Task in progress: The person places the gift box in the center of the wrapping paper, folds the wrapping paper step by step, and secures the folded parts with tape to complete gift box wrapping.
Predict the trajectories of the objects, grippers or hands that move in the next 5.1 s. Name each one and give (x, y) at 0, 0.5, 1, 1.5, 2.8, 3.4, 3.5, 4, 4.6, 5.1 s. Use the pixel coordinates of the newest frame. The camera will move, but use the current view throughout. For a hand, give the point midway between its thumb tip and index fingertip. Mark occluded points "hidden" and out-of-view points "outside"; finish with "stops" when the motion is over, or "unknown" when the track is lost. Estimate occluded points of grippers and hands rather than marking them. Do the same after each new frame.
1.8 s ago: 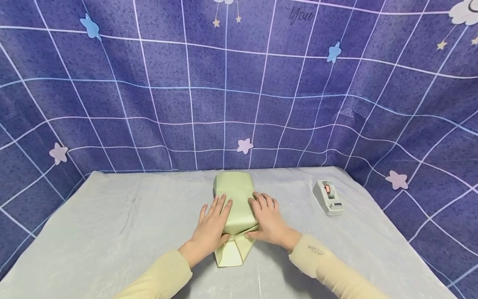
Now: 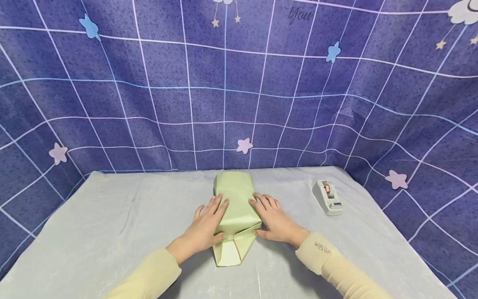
left hand: (221, 217) (211, 231) (211, 245) (213, 254) (217, 222) (220, 222) (220, 221) (224, 218) (219, 225) (224, 222)

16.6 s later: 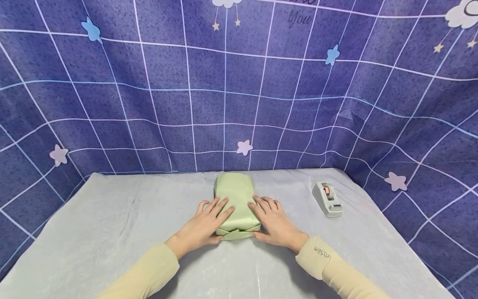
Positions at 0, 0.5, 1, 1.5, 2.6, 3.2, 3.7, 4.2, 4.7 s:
left hand: (225, 223) (229, 220) (231, 217) (233, 216) (225, 217) stops
right hand: (245, 218) (244, 218) (244, 218) (244, 218) (244, 218) (252, 205) (298, 187) (328, 194) (329, 197)

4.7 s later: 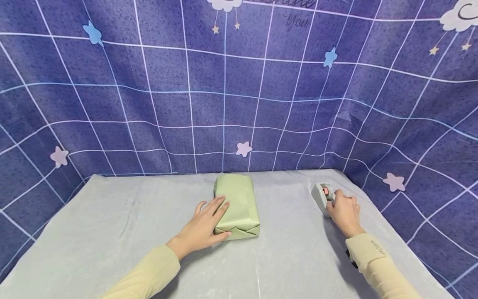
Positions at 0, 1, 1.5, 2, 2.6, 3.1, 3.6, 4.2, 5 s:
right hand: (328, 198) (331, 200) (332, 201) (332, 199) (335, 198) (335, 198) (337, 202) (336, 208) (335, 209)

